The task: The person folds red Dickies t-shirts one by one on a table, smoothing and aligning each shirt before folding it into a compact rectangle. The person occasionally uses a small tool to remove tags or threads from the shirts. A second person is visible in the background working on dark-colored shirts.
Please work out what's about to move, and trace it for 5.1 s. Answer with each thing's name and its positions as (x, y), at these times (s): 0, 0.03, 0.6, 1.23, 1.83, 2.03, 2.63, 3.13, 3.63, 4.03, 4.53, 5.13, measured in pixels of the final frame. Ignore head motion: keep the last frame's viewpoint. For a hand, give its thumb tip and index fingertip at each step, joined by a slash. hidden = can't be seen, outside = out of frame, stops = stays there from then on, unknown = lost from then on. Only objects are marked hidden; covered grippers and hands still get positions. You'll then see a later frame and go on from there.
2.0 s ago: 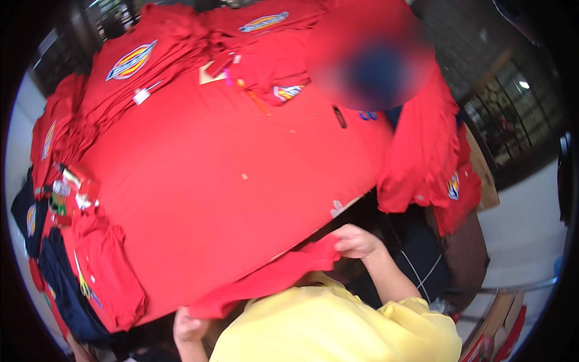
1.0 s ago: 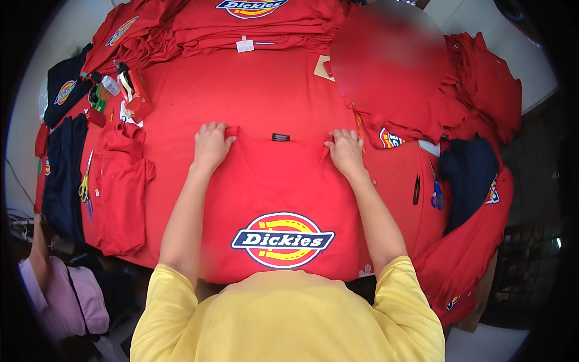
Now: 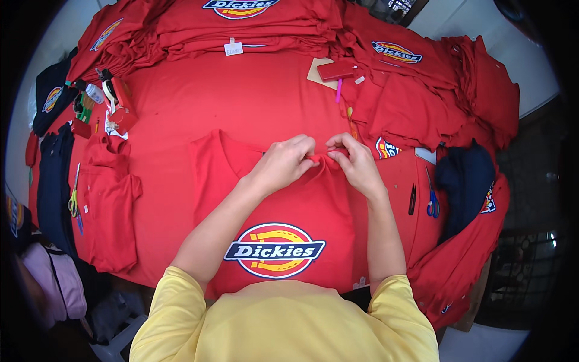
red Dickies shirt: (274, 222) (274, 222) (272, 225) (271, 223) (264, 226) (259, 231) (285, 230) (272, 241) (281, 236) (282, 238) (271, 248) (243, 185)
left hand: (309, 159)/(311, 149) (306, 155)/(307, 145) (221, 132)/(213, 130) (214, 132)/(210, 131) (204, 250)/(190, 254) (209, 277)/(199, 273) (235, 252)/(233, 256) (206, 251)/(201, 242) (262, 245)/(267, 231) (272, 253)/(277, 232) (214, 278)/(203, 272) (154, 162)/(140, 127)
right hand: (335, 153)/(334, 142) (335, 151)/(334, 142) (322, 133)/(322, 130) (319, 129)/(327, 130) (246, 150)/(237, 145) (208, 157)/(194, 152) (252, 262)/(246, 252) (318, 236)/(314, 221) (275, 238)/(275, 233) (334, 247)/(327, 244) (351, 259)/(356, 253) (366, 139)/(373, 116)

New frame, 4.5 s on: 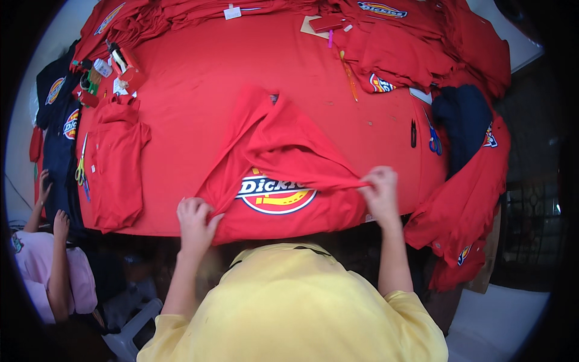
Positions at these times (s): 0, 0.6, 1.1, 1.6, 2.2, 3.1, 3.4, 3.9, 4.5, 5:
red Dickies shirt: (279, 176) (251, 105) (251, 110) (258, 119) (249, 127) (246, 116) (247, 118) (297, 206) outside (388, 9)
red Dickies shirt: (461, 201) (461, 201) (461, 201) (461, 201) (461, 201) (461, 201) (461, 201) (461, 201) (461, 201) (484, 176)
left hand: (222, 217)/(210, 210) (166, 89)/(153, 70) (175, 196)/(178, 179) (170, 214)/(175, 195) (202, 184)/(190, 148) (180, 177)/(178, 167) (178, 205)/(170, 197) (108, 138)/(104, 113) outside (305, 98)/(307, 88)
right hand: (360, 188)/(364, 182) (357, 62)/(361, 45) (327, 166)/(323, 151) (374, 179)/(369, 165) (334, 131)/(326, 106) (333, 134)/(334, 124) (344, 144)/(349, 130) (491, 152)/(491, 136) (478, 10)/(476, 6) (503, 145)/(507, 143)

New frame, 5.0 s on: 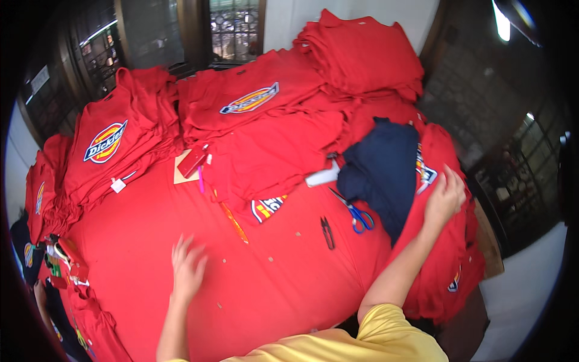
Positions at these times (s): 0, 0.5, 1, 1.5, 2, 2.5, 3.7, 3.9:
red Dickies shirt: (436, 217) (403, 284) (233, 337) (224, 344) outside outside outside outside
left hand: (204, 260)/(202, 249) (213, 326)/(219, 314) (197, 354)/(176, 334) outside unknown
right hand: (444, 176)/(448, 168) (339, 293)/(339, 288) (292, 337)/(292, 328) outside outside (265, 361)/(259, 355) (296, 347)/(277, 337) (312, 341)/(298, 339)

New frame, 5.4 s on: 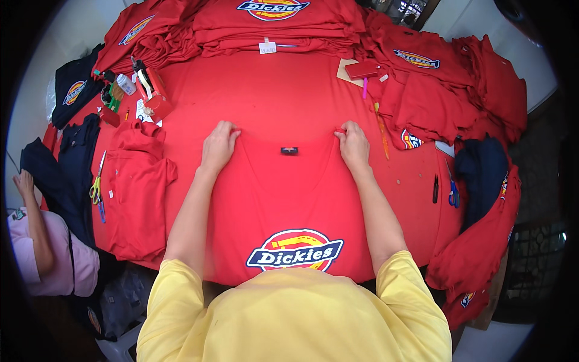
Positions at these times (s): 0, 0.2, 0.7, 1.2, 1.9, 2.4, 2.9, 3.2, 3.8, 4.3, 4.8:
red Dickies shirt: (289, 217) (289, 219) (290, 214) (291, 225) (291, 220) (295, 229) (296, 228) (294, 228) (296, 227) stops
black thread snips: (435, 189) (435, 189) (435, 189) (435, 189) (435, 189) (437, 183) (379, 181) (322, 198) (329, 203) (320, 204) (329, 193)
left hand: (240, 132)/(234, 129) (238, 132)/(232, 130) (238, 132)/(229, 131) (222, 190)/(229, 190) (277, 174)/(287, 175) (287, 188)/(294, 190) (296, 191)/(291, 181) (299, 192)/(293, 182) (293, 188)/(284, 174) (297, 190)/(287, 175) (299, 191)/(290, 175)
right hand: (339, 133)/(344, 130) (337, 133)/(345, 130) (341, 132)/(341, 128) (354, 170)/(352, 170) (322, 169)/(321, 168) (429, 185)/(438, 184) (381, 180)/(378, 169) (310, 192)/(314, 188) (325, 202)/(329, 191) (320, 203)/(323, 193) (318, 186)/(318, 179)

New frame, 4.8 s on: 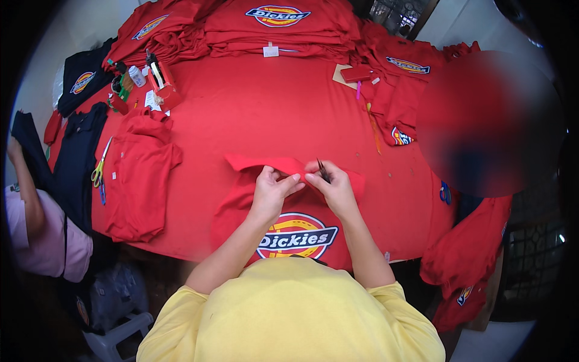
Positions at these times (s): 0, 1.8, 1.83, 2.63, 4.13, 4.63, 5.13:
red Dickies shirt: (294, 213) (298, 214) (297, 213) (287, 214) (283, 147) (286, 158) (279, 164)
black thread snips: (323, 172) hidden hidden (408, 165) stops
left hand: (296, 174)/(288, 160) (255, 249)/(254, 241) (253, 244)/(251, 236) (275, 246)/(264, 234) (194, 224)/(193, 207) (181, 235)/(189, 223) (201, 146)/(183, 104)
right hand: (313, 170)/(314, 164) (368, 204)/(372, 208) (364, 200)/(367, 203) (325, 235)/(322, 230) (387, 209)/(388, 202) (384, 219)/(382, 214) (380, 122)/(386, 99)

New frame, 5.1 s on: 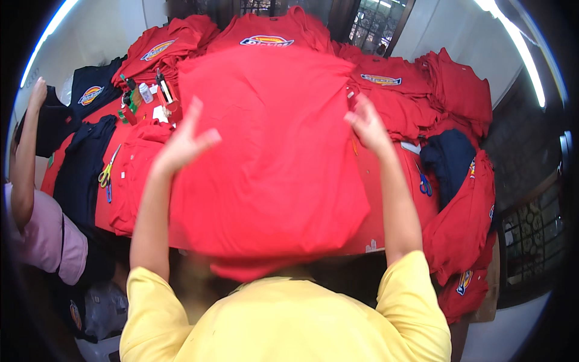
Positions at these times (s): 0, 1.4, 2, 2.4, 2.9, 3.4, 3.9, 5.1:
red Dickies shirt: (267, 158) (260, 198) (273, 201) (273, 199) (255, 199) (251, 199) (253, 200) (281, 188)
orange toothbrush: (355, 148) (355, 148) (355, 148) (346, 131) (247, 147) (236, 146) (237, 152) (339, 121)
left hand: (206, 142)/(191, 112) (202, 190)/(190, 173) (211, 194)/(203, 170) (222, 210)/(208, 177) (218, 209)/(202, 173) (220, 210)/(206, 175) (221, 211)/(206, 174) (206, 202)/(224, 199)
right hand: (347, 121)/(352, 103) (278, 223)/(277, 200) (289, 229)/(290, 205) (348, 140)/(355, 139) (258, 158)/(262, 155) (255, 152)/(256, 153) (250, 162)/(254, 163) (361, 201)/(350, 201)

